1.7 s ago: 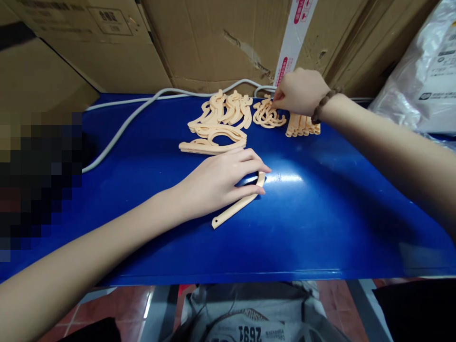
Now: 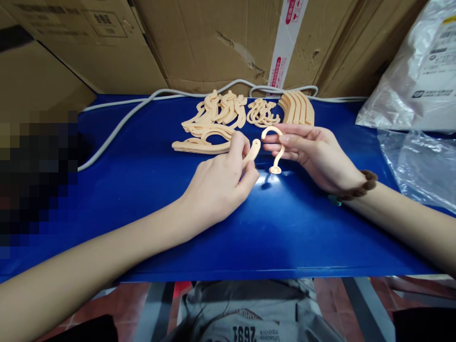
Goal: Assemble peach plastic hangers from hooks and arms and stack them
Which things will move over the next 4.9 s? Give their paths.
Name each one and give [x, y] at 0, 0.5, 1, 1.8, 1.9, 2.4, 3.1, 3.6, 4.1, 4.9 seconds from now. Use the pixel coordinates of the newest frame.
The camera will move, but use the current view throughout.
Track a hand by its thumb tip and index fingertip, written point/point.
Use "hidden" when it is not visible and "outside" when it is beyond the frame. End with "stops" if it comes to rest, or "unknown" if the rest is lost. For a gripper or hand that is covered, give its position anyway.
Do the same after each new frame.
peach plastic hanger arm: [250, 157] [258, 169] [250, 160] [255, 161] [256, 162] [264, 162] [263, 168] [262, 170] [263, 172] [257, 173]
peach plastic hanger hook: [281, 147] [275, 148] [280, 136] [282, 134] [282, 134] [278, 133] [282, 137] stops
left hand: [252, 163]/[250, 158] [265, 175]/[256, 174] [259, 164]/[250, 156] [255, 166]/[249, 172] [256, 167]/[251, 170] [259, 170]/[258, 168] [260, 171]/[251, 169] [257, 172]/[249, 171] [258, 174]/[249, 172] [259, 178]/[263, 170]
right hand: [277, 137]/[271, 129] [273, 139]/[266, 132] [265, 151]/[268, 147] [274, 144]/[274, 126] [274, 144]/[273, 126] [275, 144]/[268, 126] [274, 149]/[270, 126] [273, 151]/[267, 126] [273, 152]/[267, 127] [268, 156]/[269, 128]

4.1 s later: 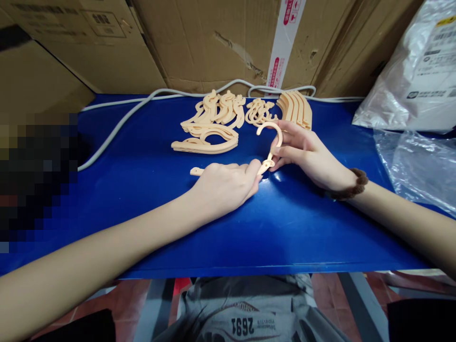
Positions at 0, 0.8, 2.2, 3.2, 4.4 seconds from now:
peach plastic hanger arm: [261, 171] [254, 173] [238, 190] [235, 187] [224, 187]
peach plastic hanger hook: [279, 136] [280, 135] [272, 143] [268, 138] [260, 130]
peach plastic hanger arm: hidden [308, 109] [311, 111] [308, 90] [279, 167]
left hand: [256, 173]/[247, 171] [256, 177]/[261, 169] [267, 171]/[263, 181] [263, 167]/[265, 170] [260, 156]/[264, 161]
right hand: [270, 152]/[264, 127] [265, 156]/[266, 128] [312, 119]/[316, 103] [302, 103]/[298, 111] [259, 173]/[265, 175]

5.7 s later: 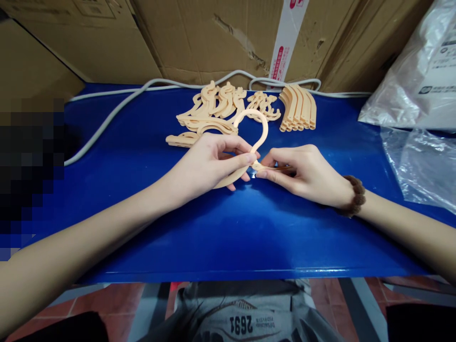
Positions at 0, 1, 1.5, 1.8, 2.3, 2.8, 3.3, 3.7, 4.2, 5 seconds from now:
peach plastic hanger arm: [225, 181] [243, 176] [183, 170] [184, 165] [175, 161] [175, 159] [177, 159] [261, 183] [266, 181] [269, 178]
peach plastic hanger hook: [265, 125] [263, 135] [276, 141] [272, 140] [265, 133] [267, 130] [262, 129] [257, 133] [263, 151] [266, 152]
peach plastic hanger arm: [281, 169] [269, 171] [280, 176] [290, 169] [290, 132] [274, 128] [271, 130] [268, 132] [265, 139] [271, 145]
left hand: [260, 159]/[258, 163] [256, 161]/[257, 179] [254, 176]/[248, 173] [256, 173]/[244, 172] [256, 167]/[238, 171] [261, 173]/[244, 171] [261, 175]/[248, 172] [263, 184]/[256, 178] [263, 182]/[255, 176] [259, 179]/[262, 174]
right hand: [257, 175]/[265, 177] [258, 172]/[263, 180] [262, 180]/[274, 179] [265, 174]/[281, 161] [276, 156]/[272, 148] [274, 156]/[269, 145] [271, 157]/[265, 145] [271, 156]/[270, 153] [283, 151]/[277, 152] [283, 149]/[278, 146]

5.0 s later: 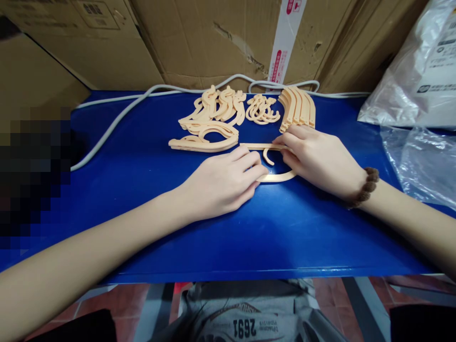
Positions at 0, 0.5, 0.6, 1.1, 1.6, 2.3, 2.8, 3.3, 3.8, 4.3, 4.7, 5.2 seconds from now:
peach plastic hanger arm: [269, 179] [263, 179] [259, 179] [256, 180] [261, 180] [259, 182] [264, 176] [265, 174] [265, 176] [267, 176] [270, 179] [266, 181]
peach plastic hanger hook: [266, 154] [266, 152] [265, 152] [266, 151] [266, 152] [273, 155] [274, 152] [277, 147] [275, 149] [273, 152] stops
peach plastic hanger arm: [271, 146] [266, 146] [271, 146] [275, 145] [278, 146] [284, 145] [284, 142] [287, 135] [286, 137] [284, 143] [283, 146] [282, 141]
curved peach hanger extension piece: hidden hidden hidden [225, 104] [227, 44] [236, 154] [247, 160] [248, 169] [243, 174] [245, 179] [246, 181] [243, 182]
left hand: [260, 180]/[262, 175] [231, 96]/[226, 102] [226, 83]/[220, 90] [230, 88]/[220, 91] [261, 69]/[250, 66] [245, 155]/[235, 165] [245, 163]/[239, 170] [245, 170]/[234, 182] [249, 182]/[231, 180] [248, 179]/[231, 178] [253, 181]/[231, 182] [250, 183]/[230, 183]
right hand: [283, 150]/[278, 148] [268, 169]/[268, 165] [265, 176]/[264, 172] [266, 178]/[264, 177] [261, 187]/[258, 177] [263, 185]/[264, 182] [264, 182]/[262, 176] [265, 179]/[261, 171] [264, 182]/[259, 173] [265, 181]/[258, 174] stops

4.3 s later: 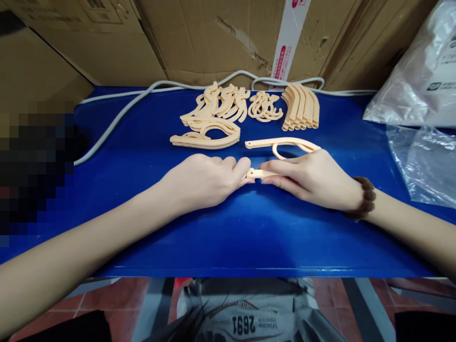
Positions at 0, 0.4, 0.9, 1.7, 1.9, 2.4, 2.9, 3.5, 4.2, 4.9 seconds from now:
peach plastic hanger arm: [268, 174] [271, 177] [267, 179] [266, 178] [266, 177] [267, 180] [267, 172] [271, 165] [279, 188] [264, 190]
peach plastic hanger arm: [286, 141] [285, 143] [285, 139] [285, 138] [286, 138] [284, 137] [287, 139] [274, 139] [271, 143] [279, 134]
curved peach hanger extension piece: [246, 177] [247, 178] [243, 179] [239, 182] [239, 182] [241, 182] [237, 175] [231, 172] [238, 192] [241, 150]
left hand: [249, 176]/[232, 175] [254, 179]/[232, 179] [251, 181]/[231, 180] [248, 178]/[228, 184] [247, 178]/[229, 183] [250, 184]/[234, 184] [247, 175]/[237, 171] [241, 168]/[234, 164] [239, 190]/[236, 189] [241, 167]/[246, 172]
right hand: [266, 179]/[259, 171] [269, 182]/[258, 176] [267, 182]/[257, 173] [268, 180]/[258, 172] [268, 180]/[259, 172] [267, 182]/[259, 175] [267, 181]/[266, 170] [289, 145]/[285, 150] [283, 155]/[277, 157] [282, 154]/[275, 148]

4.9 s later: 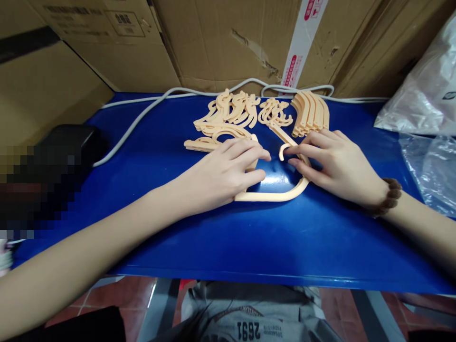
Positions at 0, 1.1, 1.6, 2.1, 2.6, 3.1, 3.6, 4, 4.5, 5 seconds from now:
peach plastic hanger arm: [274, 197] [274, 202] [274, 204] [274, 196] [280, 192] [280, 190] [278, 190] [276, 194] [249, 182] [264, 165]
peach plastic hanger hook: [282, 150] [285, 149] [287, 149] [286, 149] [289, 145] [286, 151] [280, 162] [276, 172] [268, 178] [265, 181]
peach plastic hanger arm: [290, 142] [292, 142] [294, 141] [295, 142] [299, 136] [294, 142] [285, 153] [282, 164] [274, 199] [265, 191]
curved peach hanger extension piece: [253, 157] [267, 179] [269, 181] [280, 178] [282, 180] [272, 175] [263, 171] [268, 170] [266, 170] [270, 171]
left hand: [253, 174]/[256, 178] [242, 179]/[281, 185] [261, 178]/[280, 185] [271, 201]/[280, 187] [269, 196]/[280, 190] [267, 190]/[280, 183] [258, 174]/[266, 166] [261, 177]/[260, 173] [264, 177]/[260, 171] [260, 173]/[260, 173]
right hand: [292, 162]/[285, 155] [293, 162]/[286, 156] [294, 160]/[287, 156] [293, 160]/[291, 159] [294, 159]/[293, 152] [292, 163]/[289, 157] [290, 169]/[285, 168] [283, 181]/[283, 177] [281, 201]/[277, 195] [279, 192]/[285, 186]

